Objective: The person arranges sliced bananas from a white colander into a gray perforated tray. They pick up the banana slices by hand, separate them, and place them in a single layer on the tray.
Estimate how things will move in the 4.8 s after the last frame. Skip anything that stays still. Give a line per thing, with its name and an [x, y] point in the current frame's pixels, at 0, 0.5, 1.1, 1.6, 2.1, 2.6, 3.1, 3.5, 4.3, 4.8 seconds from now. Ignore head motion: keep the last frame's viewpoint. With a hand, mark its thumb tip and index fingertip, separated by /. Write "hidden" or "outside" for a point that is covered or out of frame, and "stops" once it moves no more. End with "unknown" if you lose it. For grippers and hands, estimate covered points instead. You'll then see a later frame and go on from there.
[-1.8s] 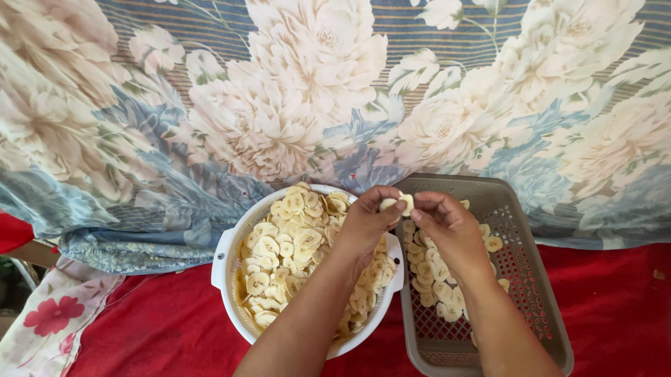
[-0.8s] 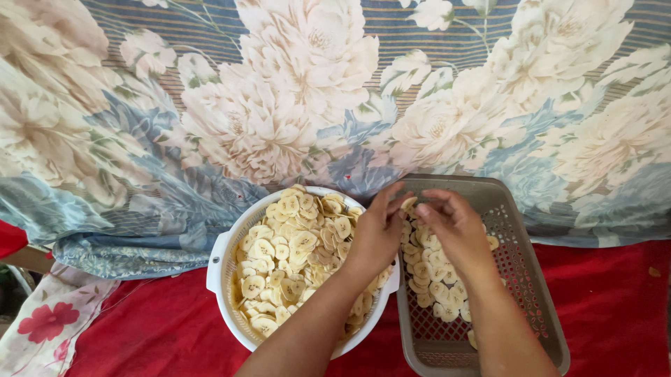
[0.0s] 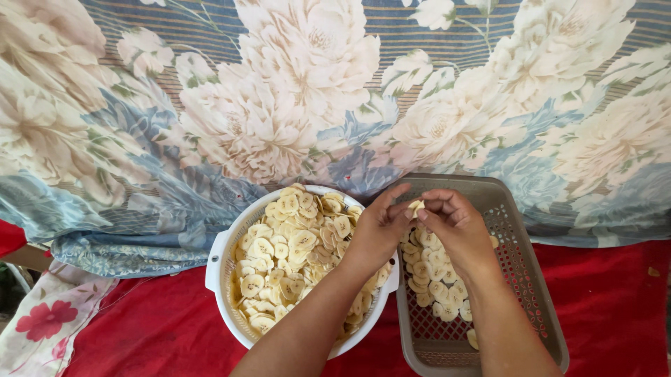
bunch of banana slices: hidden hidden hidden hidden [326, 294] [342, 241] [395, 204] stops
left hand: [411, 214]/[410, 187] [403, 206]/[395, 181] [397, 211]/[397, 190] [318, 325]/[328, 280] [321, 313]/[331, 283] [336, 224]/[342, 213] [409, 196]/[395, 177] [402, 197]/[392, 178] [393, 193]/[395, 184] [406, 204]/[393, 180]
right hand: [422, 214]/[423, 197] [481, 190]/[486, 180] [469, 194]/[463, 194] [476, 191]/[471, 192] [472, 195]/[468, 194] [416, 224]/[412, 208] [414, 215]/[421, 198] [443, 205]/[440, 196] [469, 195]/[464, 185] [415, 216]/[416, 198]

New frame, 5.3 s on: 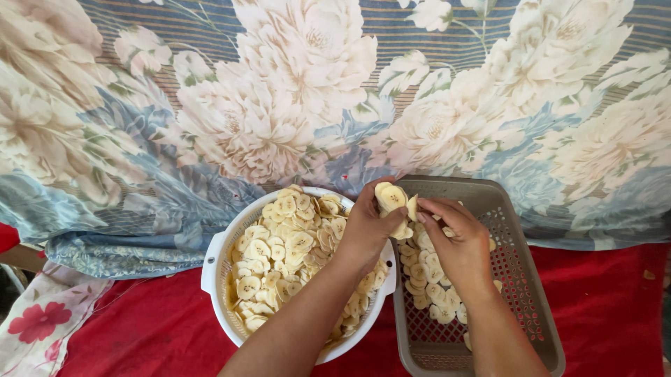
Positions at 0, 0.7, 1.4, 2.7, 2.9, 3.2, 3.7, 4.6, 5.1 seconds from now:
bunch of banana slices: [394, 207] [396, 204] [394, 206] [383, 204] [391, 209] [378, 198] [374, 191] [395, 216] [396, 218]
left hand: [405, 211]/[395, 182] [410, 216]/[394, 178] [402, 207]/[393, 181] [399, 205]/[383, 177] [407, 213]/[394, 182] [371, 192]/[377, 170] [366, 194]/[365, 165] [394, 215]/[399, 186] [393, 210]/[402, 187]
right hand: [419, 217]/[421, 199] [423, 219]/[426, 194] [429, 225]/[426, 201] [451, 204]/[458, 196] [415, 219]/[416, 202] [411, 224]/[405, 216] [372, 271]/[358, 261] [413, 218]/[408, 197] [459, 196]/[455, 184]

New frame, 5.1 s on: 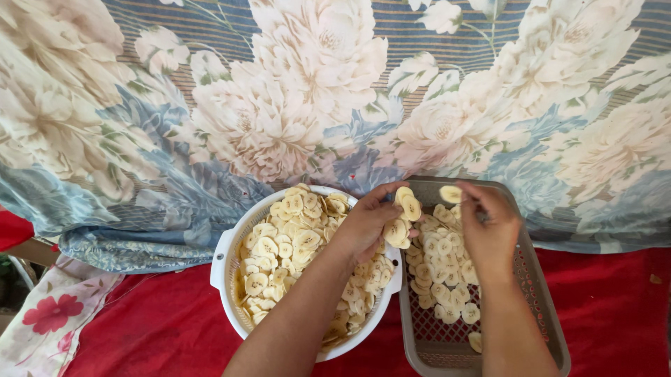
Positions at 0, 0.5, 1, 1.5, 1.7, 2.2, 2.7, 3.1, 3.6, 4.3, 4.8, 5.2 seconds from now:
bunch of banana slices: [403, 216] [404, 216] [406, 218] [405, 213] [409, 207] [401, 213] [403, 218] [406, 218] [399, 211] [400, 212] [406, 234] [395, 205]
left hand: [400, 208]/[409, 186] [400, 204]/[409, 192] [403, 204]/[412, 196] [403, 212]/[410, 194] [408, 217]/[416, 198] [400, 201]/[408, 195] [405, 210]/[414, 195] [406, 211]/[414, 198] [395, 200]/[405, 195] [398, 201]/[407, 194] [412, 209]/[418, 207] [387, 207]/[383, 175]
right hand: [465, 195]/[461, 182] [412, 229]/[415, 203] [427, 211]/[424, 201] [435, 205]/[439, 196] [410, 213]/[423, 196] [457, 198]/[459, 188] [410, 224]/[411, 202] [436, 205]/[435, 194] [422, 220]/[421, 202] [455, 202]/[451, 196] [446, 210]/[444, 197] [409, 236]/[408, 213]

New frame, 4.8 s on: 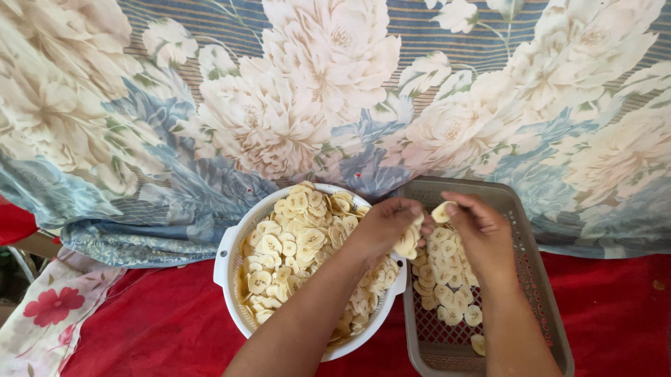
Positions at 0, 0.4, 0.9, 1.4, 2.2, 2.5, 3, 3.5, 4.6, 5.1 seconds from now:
bunch of banana slices: [409, 236] [399, 207] [417, 229] [406, 227] [410, 213] [415, 217] [416, 217] [404, 208] [418, 209] [420, 208]
left hand: [416, 211]/[422, 209] [391, 208]/[387, 176] [409, 239]/[419, 184] [415, 213]/[415, 195] [418, 216]/[415, 214] [422, 221]/[419, 218] [424, 221]/[420, 220] [396, 210]/[402, 177] [414, 224]/[418, 179] [413, 217]/[417, 184]
right hand: [450, 213]/[448, 199] [413, 238]/[413, 215] [429, 215]/[428, 205] [461, 197]/[455, 193] [484, 196]/[492, 184] [469, 200]/[468, 190] [446, 206]/[442, 194] [457, 205]/[458, 196] [452, 203]/[452, 195] [436, 213]/[439, 196]

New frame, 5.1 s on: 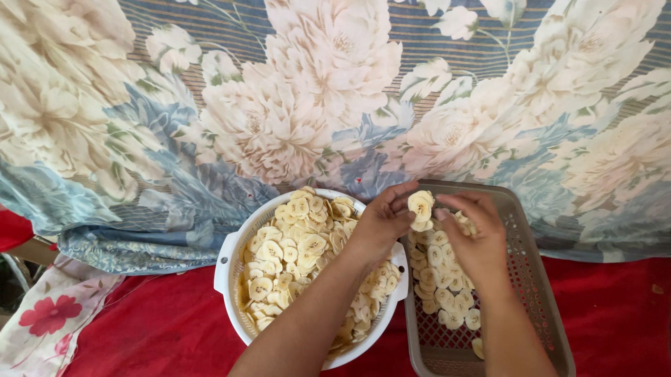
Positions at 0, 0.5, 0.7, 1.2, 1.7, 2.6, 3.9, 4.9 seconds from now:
left hand: [414, 218]/[418, 186] [415, 213]/[421, 193] [410, 208]/[415, 189] [412, 217]/[417, 190] [417, 218]/[420, 199] [429, 220]/[431, 211] [402, 215]/[406, 183] [412, 210]/[414, 203]
right hand: [438, 215]/[440, 197] [429, 218]/[433, 210] [436, 215]/[436, 204] [474, 205]/[480, 197] [428, 221]/[427, 208] [440, 214]/[439, 205] [454, 210]/[456, 206] [467, 209]/[468, 202]

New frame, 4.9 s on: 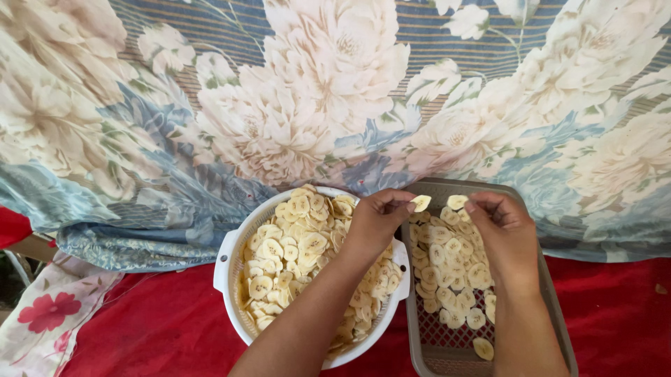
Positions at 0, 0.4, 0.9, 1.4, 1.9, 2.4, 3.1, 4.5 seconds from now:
bunch of banana slices: hidden hidden hidden hidden [362, 221] [427, 208] [416, 214] [429, 232]
left hand: [413, 207]/[416, 201] [424, 215]/[430, 201] [351, 300]/[382, 283] [347, 308]/[361, 302] [361, 220]/[370, 212] [412, 203]/[426, 209] [401, 202]/[418, 209] [419, 229]/[432, 222]
right hand: [470, 207]/[471, 200] [440, 216]/[437, 199] [479, 202]/[475, 197] [473, 203]/[470, 197] [450, 218]/[447, 209] [428, 234]/[425, 207] [486, 199]/[481, 202] [425, 220]/[425, 208]

